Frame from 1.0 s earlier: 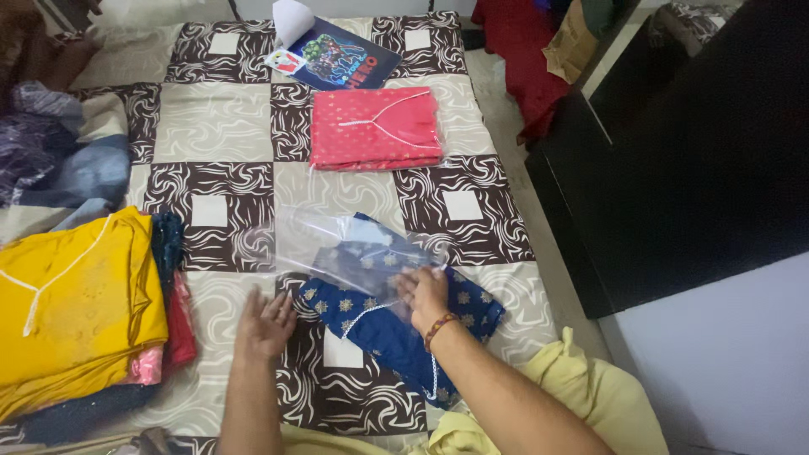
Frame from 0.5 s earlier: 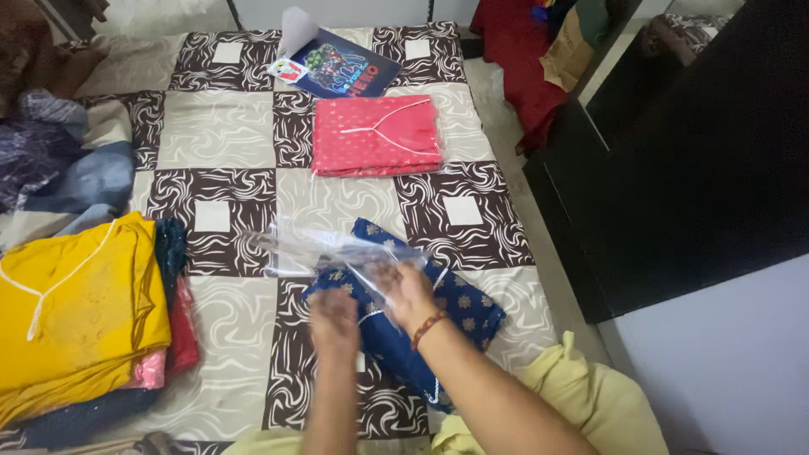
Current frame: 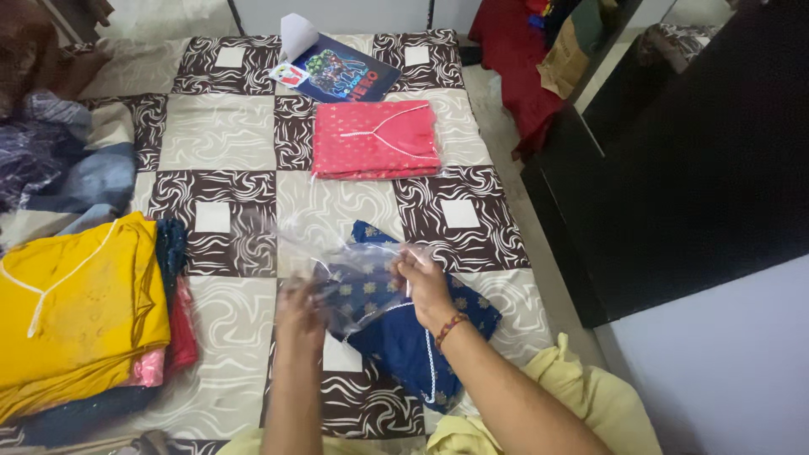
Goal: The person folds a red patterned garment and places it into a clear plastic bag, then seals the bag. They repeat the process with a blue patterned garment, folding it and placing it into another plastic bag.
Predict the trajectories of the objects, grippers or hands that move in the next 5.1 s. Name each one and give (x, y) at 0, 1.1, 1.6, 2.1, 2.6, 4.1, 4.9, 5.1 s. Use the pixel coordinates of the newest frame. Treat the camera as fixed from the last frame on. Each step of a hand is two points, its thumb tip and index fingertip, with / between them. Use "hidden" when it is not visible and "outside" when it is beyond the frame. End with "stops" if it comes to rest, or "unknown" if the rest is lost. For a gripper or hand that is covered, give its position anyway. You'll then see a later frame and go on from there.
clear plastic bag: (322, 268) (271, 273) (269, 281) (285, 281) (288, 297) (348, 285) (340, 288) (333, 288)
blue patterned garment: (404, 321) (406, 305) (406, 309) (476, 320) (480, 304) (480, 304) (482, 315) (480, 317)
left hand: (308, 279)/(303, 270) (341, 298)/(326, 273) (340, 336)/(327, 295) (379, 329)/(355, 283) (383, 327)/(377, 272) (399, 261)/(388, 239) (427, 361)/(416, 311) (398, 349)/(390, 315)
right hand: (401, 266)/(399, 251) (425, 278)/(435, 253) (438, 303)/(432, 286) (511, 318)/(512, 300) (399, 326)/(402, 296) (443, 303)/(442, 290) (475, 295)/(471, 273) (475, 291)/(472, 267)

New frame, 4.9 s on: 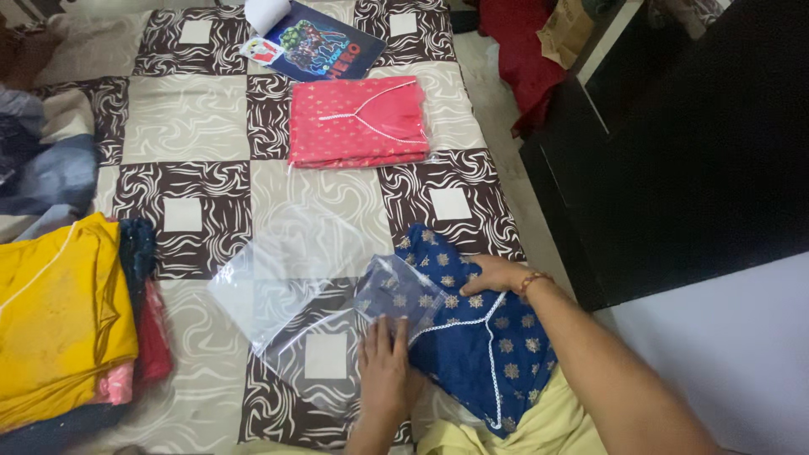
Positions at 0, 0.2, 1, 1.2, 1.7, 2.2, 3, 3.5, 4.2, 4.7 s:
clear plastic bag: (316, 293) (310, 293) (263, 304) (260, 308) (300, 324) (314, 311) (319, 332) (297, 354) (257, 191) (313, 342)
blue patterned garment: (468, 322) (464, 329) (451, 348) (453, 347) (485, 320) (542, 398) (545, 414) (535, 418) (537, 409) (532, 405)
left hand: (412, 367)/(400, 315) (382, 355)/(372, 319) (304, 340)/(303, 322) (298, 345)/(297, 326) (396, 345)/(383, 311) (416, 353)/(397, 321) (397, 367)/(390, 370) (358, 332)/(364, 326) (241, 245)/(248, 239) (341, 315)/(326, 306)
right hand: (463, 295)/(460, 269) (462, 291)/(458, 266) (404, 374)/(407, 325) (404, 381)/(401, 320) (460, 304)/(452, 255) (533, 387)/(529, 352) (528, 398)/(525, 356) (521, 405)/(519, 365) (523, 404)/(512, 358) (519, 397)/(514, 357)

